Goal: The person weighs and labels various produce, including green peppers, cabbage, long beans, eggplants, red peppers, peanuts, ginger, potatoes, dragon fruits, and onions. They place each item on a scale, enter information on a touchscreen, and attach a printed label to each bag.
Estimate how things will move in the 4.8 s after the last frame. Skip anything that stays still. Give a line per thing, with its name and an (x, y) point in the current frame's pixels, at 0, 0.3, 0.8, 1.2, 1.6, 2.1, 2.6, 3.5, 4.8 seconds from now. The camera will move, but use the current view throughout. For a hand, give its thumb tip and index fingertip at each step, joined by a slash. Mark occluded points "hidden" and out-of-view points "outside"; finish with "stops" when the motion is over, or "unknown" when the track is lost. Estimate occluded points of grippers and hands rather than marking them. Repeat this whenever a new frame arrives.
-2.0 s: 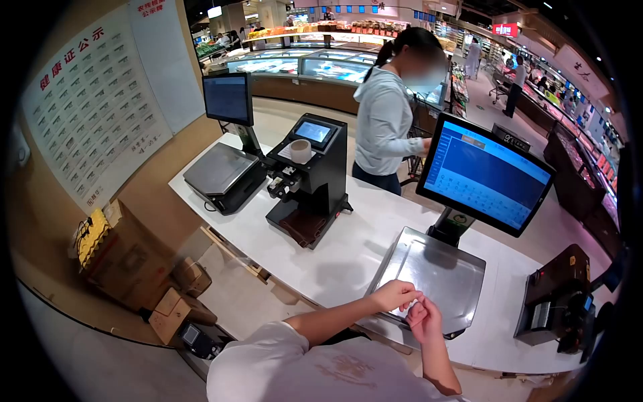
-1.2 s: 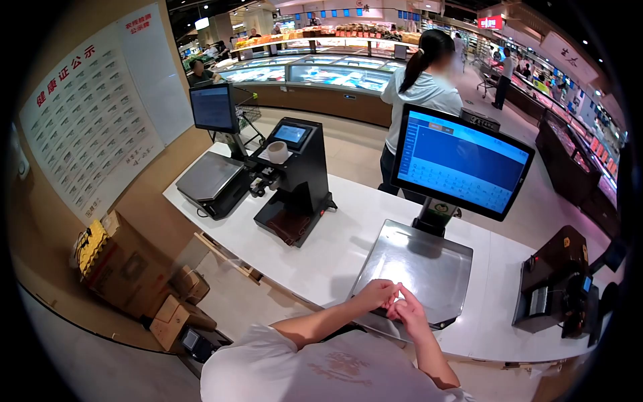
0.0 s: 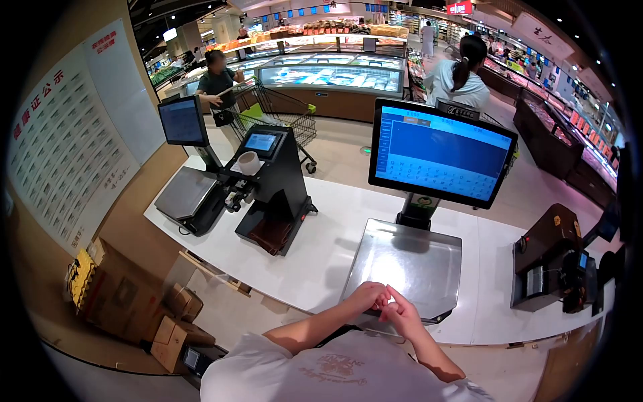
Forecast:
clear bag of green peppers: hidden hidden hidden hidden hidden hidden hidden (322, 217) (315, 242)
left hand: (385, 288)/(387, 298) (385, 288)/(387, 295) (384, 289)/(387, 297) (381, 292)/(384, 298) (383, 289)/(382, 304) (390, 303)/(387, 309) (380, 303)/(377, 306) (308, 219)/(283, 205) (277, 267)/(281, 267)
right hand: (385, 310)/(388, 286) (387, 309)/(388, 287) (386, 312)/(387, 289) (383, 317)/(390, 289) (384, 315)/(384, 292) (413, 308)/(389, 308) (402, 297)/(377, 301) (390, 301)/(369, 301) (326, 223)/(324, 223)

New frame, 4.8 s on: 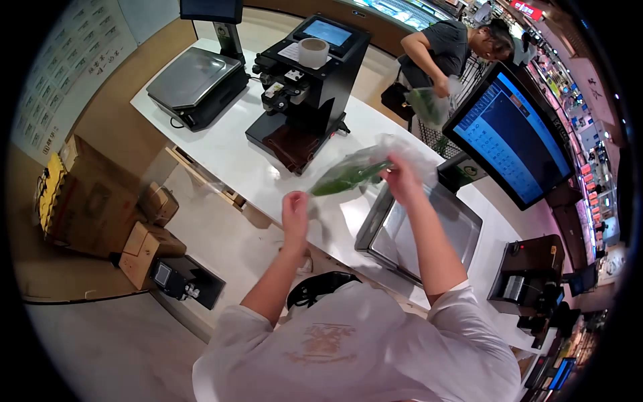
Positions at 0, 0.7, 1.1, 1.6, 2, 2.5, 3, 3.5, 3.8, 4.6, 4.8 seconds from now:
clear bag of green peppers: (354, 173) (441, 230) (440, 236) (439, 239) (439, 239) (439, 239) (439, 239) (442, 237) (451, 226) (448, 234) (451, 238)
white printed price label: hidden hidden hidden hidden hidden hidden hidden hidden hidden (451, 301) (484, 299)
left hand: (308, 196)/(309, 195) (431, 233)/(426, 222) (434, 236)/(421, 225) (497, 168)/(499, 156) (501, 159)/(501, 146) (492, 233)/(497, 221) (495, 259)/(504, 233) (497, 252)/(494, 248) (518, 190)/(508, 208) (536, 188)/(521, 216) (545, 201)/(527, 230)
right hand: (390, 160)/(386, 159) (472, 263)/(473, 258) (470, 270)/(487, 257) (498, 293)/(498, 284) (494, 298)/(495, 289) (492, 297)/(493, 290) (489, 294)/(495, 287) (509, 270)/(513, 263) (449, 302)/(456, 299) (457, 301)/(457, 300) (489, 299)/(491, 295)

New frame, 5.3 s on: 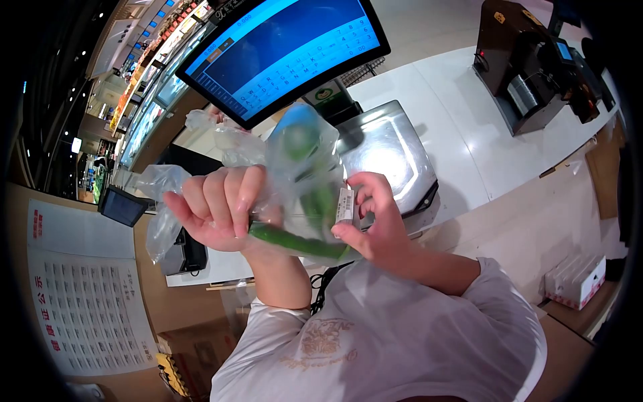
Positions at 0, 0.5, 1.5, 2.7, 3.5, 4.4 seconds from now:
clear bag of green peppers: (297, 191) (283, 203) (227, 263) (202, 250) (248, 207) (191, 134)
left hand: (163, 191)/(205, 223) (197, 192)/(232, 205) (192, 247)/(189, 238) (172, 232)/(171, 234) (217, 177)/(226, 183) (305, 216)/(268, 194)
right hand: (337, 227)/(347, 185) (332, 237)/(339, 175) (204, 261)/(194, 245) (191, 240)/(196, 238) (278, 119)/(278, 117) (291, 110)/(284, 102)

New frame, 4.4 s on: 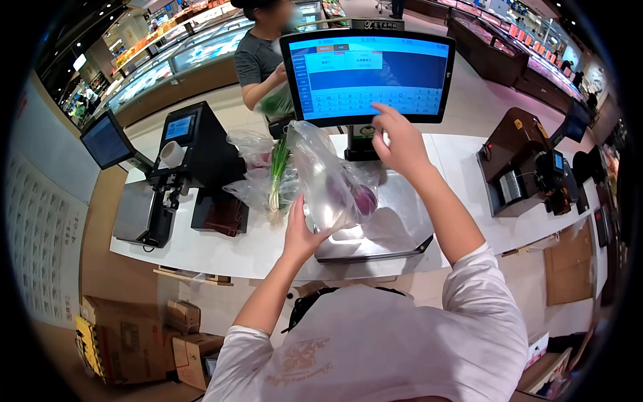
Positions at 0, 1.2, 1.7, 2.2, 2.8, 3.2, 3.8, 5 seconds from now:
clear bag of purple eggplant: (340, 189) (342, 191) (341, 190) (352, 197) (383, 191) (375, 197) (362, 203) (294, 246)
left hand: (331, 228)/(302, 195) (358, 233)/(313, 199) (367, 224)/(317, 195) (337, 168)/(330, 152) (374, 129)/(369, 138) (337, 131)/(348, 149) (308, 142)/(324, 158) (293, 213)/(291, 212)
right hand: (382, 133)/(380, 124) (362, 147)/(361, 132) (335, 166)/(328, 128) (367, 170)/(360, 156) (427, 249)/(431, 244) (431, 249)/(432, 248) (391, 229)/(398, 219) (333, 234)/(340, 164)

